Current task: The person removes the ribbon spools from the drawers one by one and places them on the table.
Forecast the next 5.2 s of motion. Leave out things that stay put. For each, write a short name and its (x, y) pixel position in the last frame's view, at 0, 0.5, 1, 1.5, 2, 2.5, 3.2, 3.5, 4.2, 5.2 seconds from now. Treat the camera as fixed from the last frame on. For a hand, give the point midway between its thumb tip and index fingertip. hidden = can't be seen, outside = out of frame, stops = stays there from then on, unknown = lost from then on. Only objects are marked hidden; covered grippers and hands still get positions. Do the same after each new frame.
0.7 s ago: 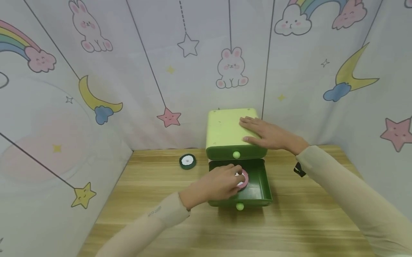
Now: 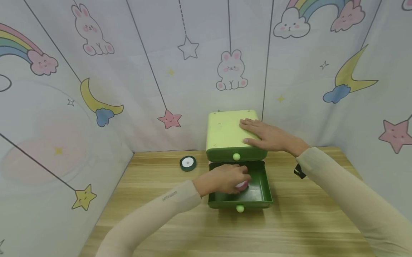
pink ribbon spool: (241, 183) (240, 182) (241, 183) (240, 183) (240, 185) (240, 185) (226, 176) (214, 167) (185, 156) (167, 154)
left hand: (239, 186) (239, 184) (238, 184) (238, 185) (238, 187) (241, 186) (228, 176) (216, 169) (188, 156) (169, 152)

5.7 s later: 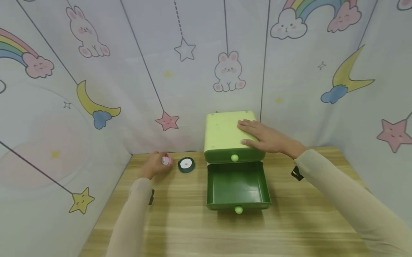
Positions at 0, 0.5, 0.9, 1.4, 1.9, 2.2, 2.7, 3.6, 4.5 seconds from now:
left hand: (167, 158) (169, 161) (170, 160) (169, 157) (172, 154) (177, 160) (192, 174) (219, 200) (236, 216)

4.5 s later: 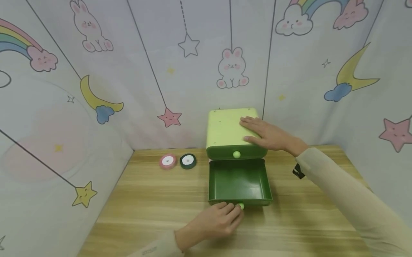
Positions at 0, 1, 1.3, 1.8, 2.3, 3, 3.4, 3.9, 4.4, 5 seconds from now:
green drawer with round knob: (239, 183) (240, 183) (240, 183) (239, 183) (238, 181) (238, 180) (238, 177) (238, 172) (237, 169) (238, 167)
left hand: (237, 211) (239, 207) (239, 207) (239, 204) (236, 199) (237, 196) (236, 188) (236, 178) (235, 173) (234, 169)

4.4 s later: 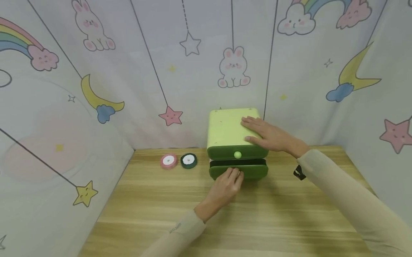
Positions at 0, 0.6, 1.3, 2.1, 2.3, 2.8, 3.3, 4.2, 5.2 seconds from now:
left hand: (236, 173) (235, 169) (234, 166) (235, 169) (236, 175) (234, 178) (235, 175) (235, 175) (237, 187)

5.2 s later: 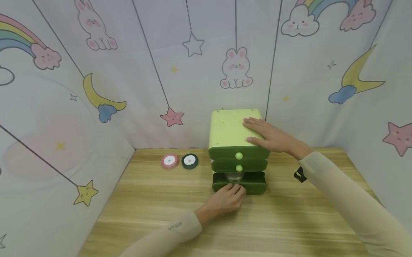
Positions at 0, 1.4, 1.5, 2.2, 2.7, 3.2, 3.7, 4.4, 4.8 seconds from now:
cream ribbon spool: (234, 176) (234, 176) (234, 176) (234, 176) (234, 176) (234, 176) (242, 191) (242, 193) (243, 194)
green drawer with round knob: (239, 183) (242, 193) stops
left hand: (237, 190) (241, 211) (241, 211) (242, 211) (234, 191) (236, 191) (238, 193) stops

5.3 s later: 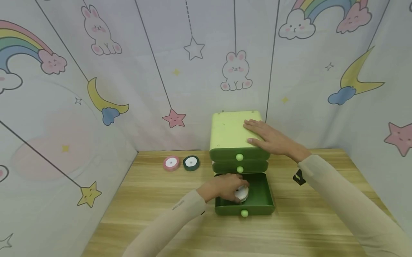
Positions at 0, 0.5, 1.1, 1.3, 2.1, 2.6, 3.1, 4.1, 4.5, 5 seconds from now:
cream ribbon spool: (240, 192) (238, 190) (230, 194) (221, 195) (191, 183) (182, 181) stops
left hand: (241, 194) (239, 191) (231, 195) (223, 195) (194, 182) (184, 179) (182, 178) (181, 179) (181, 178) (186, 174)

